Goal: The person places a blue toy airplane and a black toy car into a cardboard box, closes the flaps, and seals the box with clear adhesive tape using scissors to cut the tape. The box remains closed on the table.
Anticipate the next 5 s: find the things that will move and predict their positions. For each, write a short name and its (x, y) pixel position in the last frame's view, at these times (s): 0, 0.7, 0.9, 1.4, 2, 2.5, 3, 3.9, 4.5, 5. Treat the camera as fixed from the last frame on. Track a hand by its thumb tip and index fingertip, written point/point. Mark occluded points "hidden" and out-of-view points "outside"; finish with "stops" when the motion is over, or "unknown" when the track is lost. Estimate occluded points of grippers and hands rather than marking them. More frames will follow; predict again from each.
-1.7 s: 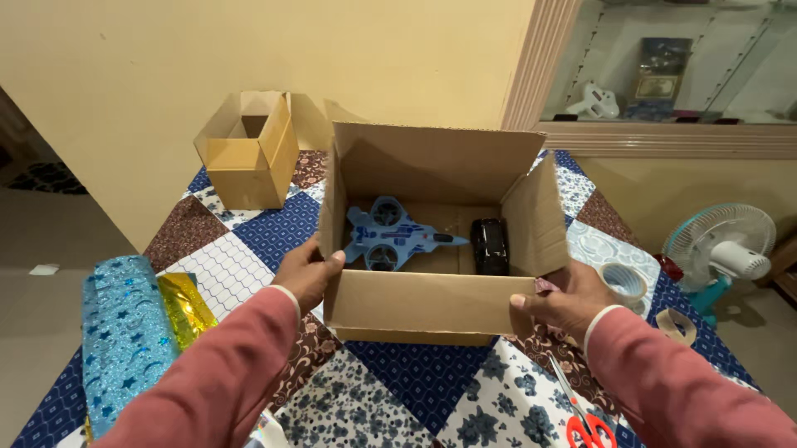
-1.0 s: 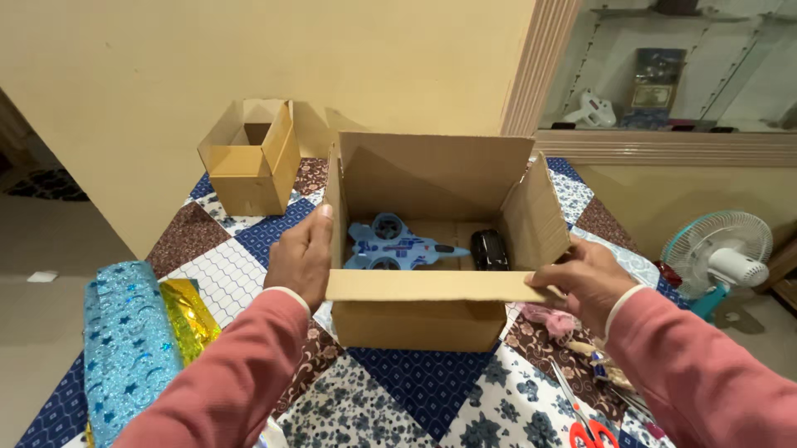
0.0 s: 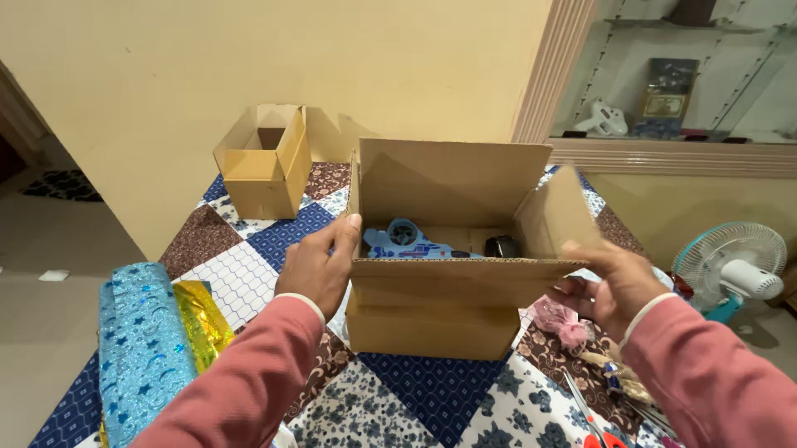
left hand: (351, 222)/(351, 216) (378, 241)/(366, 233) (376, 236)/(365, 240) (379, 210)/(368, 204) (388, 209)/(360, 139) (383, 219)/(382, 206) (382, 185)/(362, 209) (394, 243)/(380, 206) (381, 225)/(374, 212) (374, 227)/(368, 201)
right hand: (572, 247)/(567, 247) (546, 274)/(546, 225) (552, 244)/(540, 239) (534, 261)/(532, 238) (530, 272)/(535, 242) (526, 271)/(533, 242) (533, 243)/(539, 232) (519, 247)/(540, 227) (506, 252)/(519, 222) (551, 295)/(550, 245)

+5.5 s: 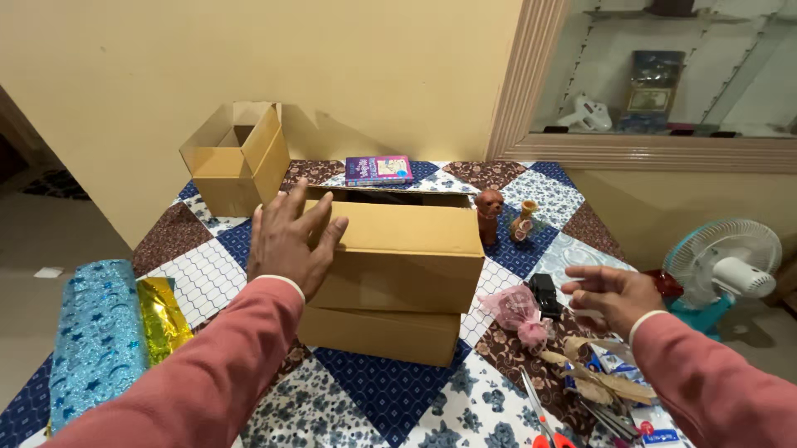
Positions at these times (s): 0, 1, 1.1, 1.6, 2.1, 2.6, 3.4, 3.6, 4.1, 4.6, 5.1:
left hand: (342, 222)/(329, 195) (349, 276)/(331, 215) (343, 268)/(324, 199) (307, 236)/(277, 180) (289, 245)/(234, 234) (249, 237)/(263, 240) (327, 213)/(330, 220) (318, 209)/(327, 215) (330, 239)/(315, 241) (306, 244)/(329, 260) (313, 247)/(337, 268)
right hand: (578, 296)/(570, 276) (525, 306)/(519, 296) (507, 305)/(502, 306) (554, 196)/(458, 220) (449, 290)/(462, 307) (519, 249)/(504, 245) (468, 262)/(474, 250) (467, 272)/(478, 246) (444, 262)/(504, 198) (468, 252)/(454, 299) (467, 244)/(454, 294)

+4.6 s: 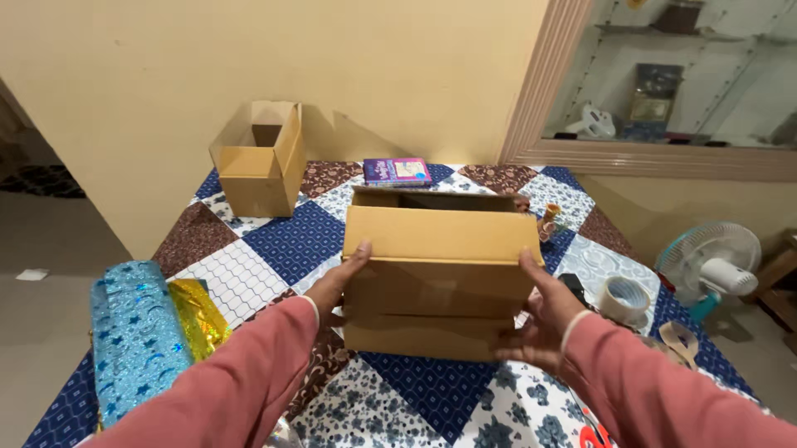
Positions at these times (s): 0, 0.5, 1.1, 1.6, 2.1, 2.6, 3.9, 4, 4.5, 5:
large cardboard box: (437, 274) (437, 269) (428, 270) (432, 268) (432, 273) (434, 268) (459, 264) (459, 262) (446, 277) (446, 277)
roll of clear tape: (624, 300) (624, 300) (624, 300) (624, 300) (624, 300) (624, 300) (613, 282) (607, 254) (530, 187) (497, 214)
left hand: (363, 244)/(372, 260) (367, 246)/(379, 268) (363, 242)/(363, 240) (367, 246)/(367, 188) (381, 247)/(382, 216) (413, 271)/(379, 206) (505, 182)/(488, 182) (502, 179)/(488, 176) (487, 154)/(463, 143) (462, 165)/(456, 175)
right hand: (528, 253)/(499, 298) (524, 245)/(499, 294) (519, 244)/(519, 247) (522, 258)/(523, 250) (515, 258)/(496, 227) (521, 261)/(527, 231) (618, 291)/(618, 286) (609, 265)/(612, 251) (538, 205)/(548, 158) (517, 247)/(503, 185)

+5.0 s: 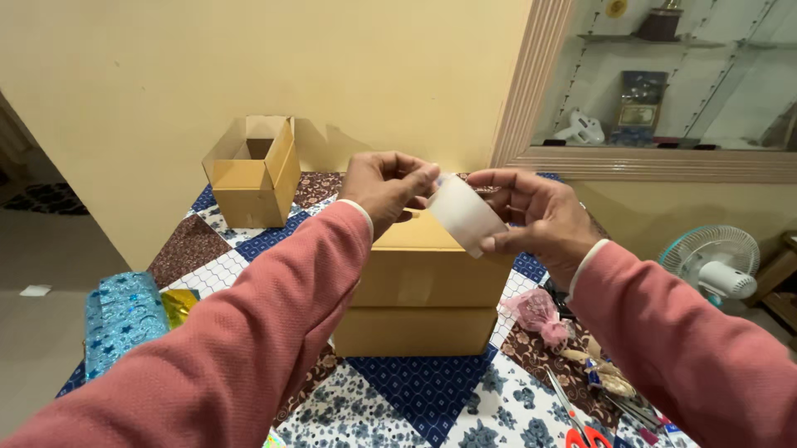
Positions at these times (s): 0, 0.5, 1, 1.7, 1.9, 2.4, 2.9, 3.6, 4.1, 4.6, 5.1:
roll of clear tape: (467, 214) (484, 207) (502, 208) (514, 227) (514, 230) (496, 302) (496, 293) (517, 237) (476, 215) (455, 193) (443, 194)
red-handled scissors: (574, 417) (574, 417) (574, 417) (574, 417) (574, 417) (574, 417) (574, 417) (567, 408) (598, 236) (539, 181) (528, 182)
left hand: (433, 168)/(429, 178) (439, 149)/(437, 159) (445, 151)/(446, 158) (457, 198)/(448, 195) (457, 204)/(448, 204) (482, 242)/(470, 234) (509, 241)/(500, 234) (511, 172)/(500, 169) (485, 134)/(476, 136) (461, 116)/(452, 118) (454, 115)/(444, 123)
right hand: (485, 245)/(472, 186) (486, 219)/(483, 217) (488, 209)/(495, 214) (490, 233)/(506, 234) (487, 238)/(510, 237) (500, 297)/(502, 303) (609, 308)/(608, 308) (543, 397)/(543, 403) (586, 226)/(561, 228) (547, 192)/(514, 173) (526, 216)/(510, 190)

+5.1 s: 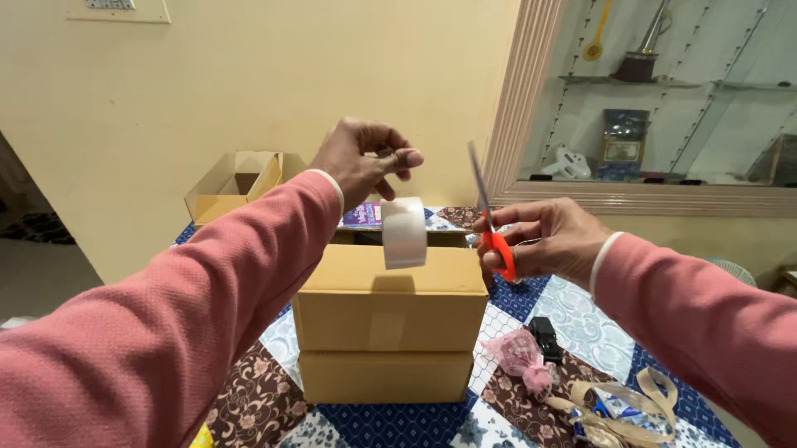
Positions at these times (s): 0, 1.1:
roll of clear tape: (403, 233) (410, 249)
red-handled scissors: (489, 221) (470, 217)
left hand: (420, 155)/(412, 162) (433, 184)/(427, 185)
right hand: (495, 254)/(481, 227) (487, 246)/(463, 220)

